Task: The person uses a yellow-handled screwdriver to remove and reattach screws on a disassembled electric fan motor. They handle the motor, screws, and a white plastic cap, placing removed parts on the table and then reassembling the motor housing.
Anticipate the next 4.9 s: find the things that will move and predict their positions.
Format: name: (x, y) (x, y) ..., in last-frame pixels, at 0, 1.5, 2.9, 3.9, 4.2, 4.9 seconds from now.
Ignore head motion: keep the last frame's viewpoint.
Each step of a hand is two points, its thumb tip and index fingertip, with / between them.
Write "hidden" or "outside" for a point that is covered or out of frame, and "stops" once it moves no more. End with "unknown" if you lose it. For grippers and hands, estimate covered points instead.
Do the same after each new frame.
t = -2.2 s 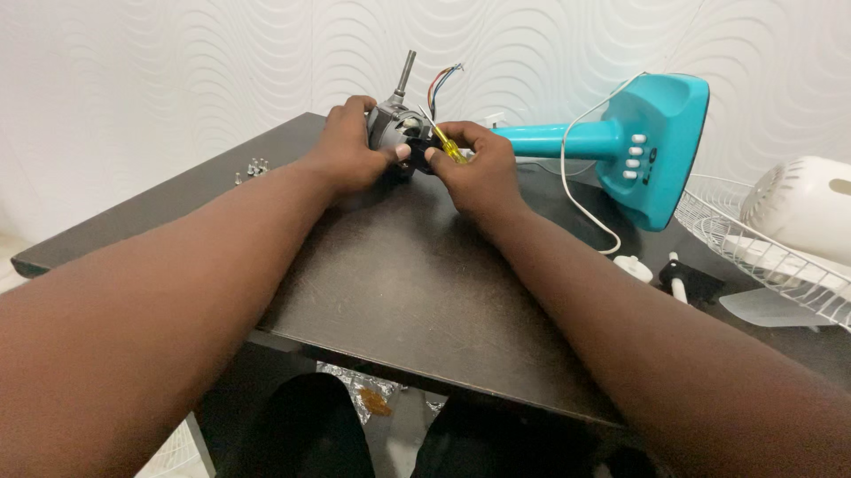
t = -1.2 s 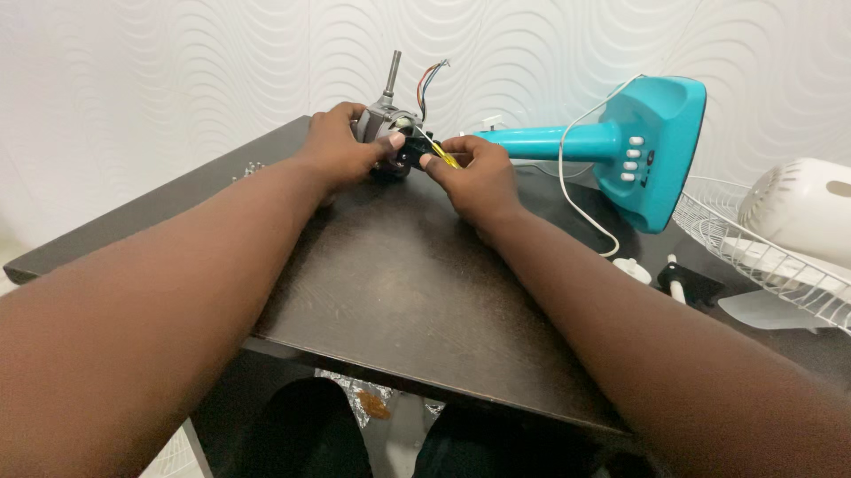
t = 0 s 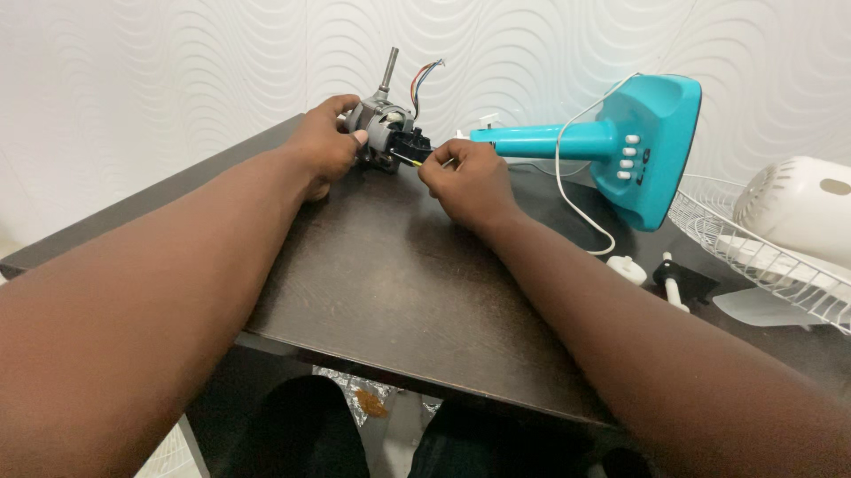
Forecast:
left hand: (365, 133)/(358, 100) (388, 141)/(355, 120) (386, 139)/(354, 119) (392, 161)/(355, 118) (387, 161)/(352, 116) (392, 161)/(347, 112)
right hand: (428, 169)/(431, 173) (415, 175)/(423, 160) (423, 172)/(439, 142) (423, 172)/(431, 151) stops

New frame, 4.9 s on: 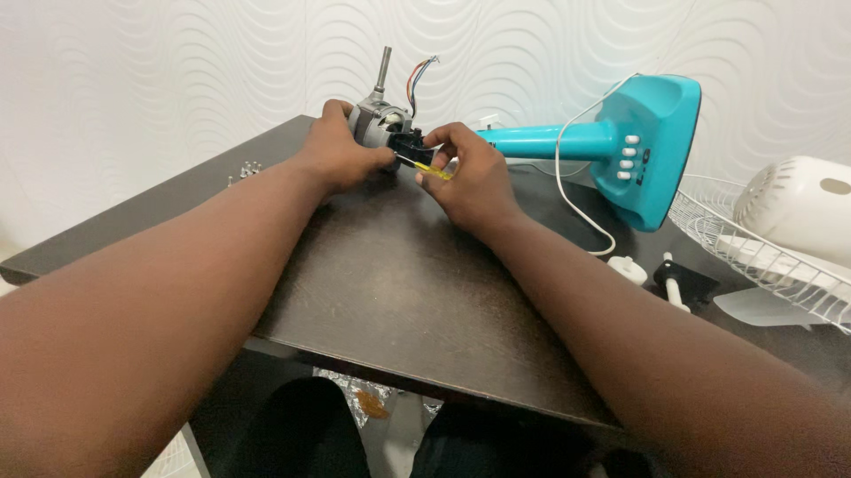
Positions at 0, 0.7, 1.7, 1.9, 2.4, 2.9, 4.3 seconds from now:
yellow-handled screwdriver: (424, 167) (422, 167) (421, 170) (423, 164) (422, 152) (426, 150) (436, 149)
grey fan motor with black bracket: (378, 129) (379, 128) (379, 129) (379, 129) (391, 136) stops
left hand: (390, 160)/(345, 112) (391, 160)/(348, 110) (387, 162)/(344, 113) (387, 162)/(350, 120) (399, 171)/(365, 121) (397, 165)/(372, 130) (405, 154)/(369, 127)
right hand: (420, 176)/(429, 144) (433, 159)/(430, 158) (421, 184)/(423, 151) (424, 175)/(427, 153) (413, 170)/(420, 153) stops

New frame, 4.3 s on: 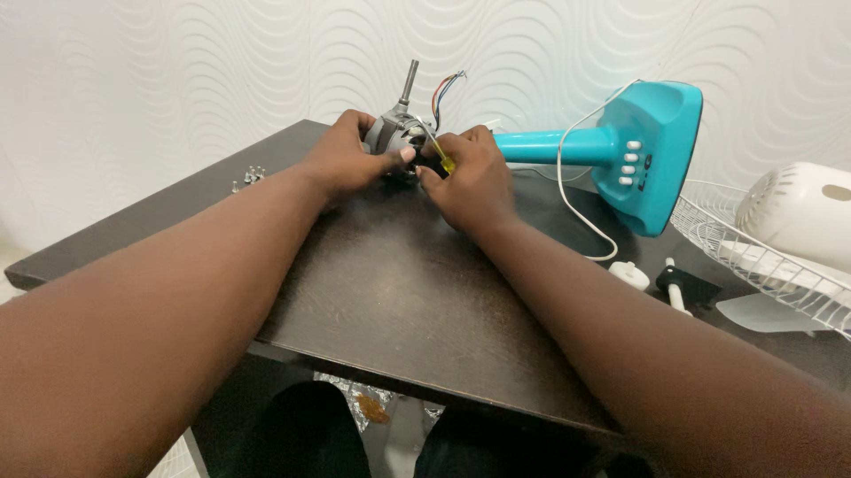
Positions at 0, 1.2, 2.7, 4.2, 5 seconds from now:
yellow-handled screwdriver: (440, 153) (429, 150) (431, 151) (457, 145) (454, 148)
left hand: (409, 157)/(374, 130) (413, 160)/(373, 133) (412, 162)/(371, 133) (400, 163)/(369, 130) (421, 162)/(415, 175)
right hand: (420, 172)/(430, 150) (421, 175)/(426, 165) (426, 175)/(437, 166) (439, 167)/(453, 132) (425, 172)/(434, 143)

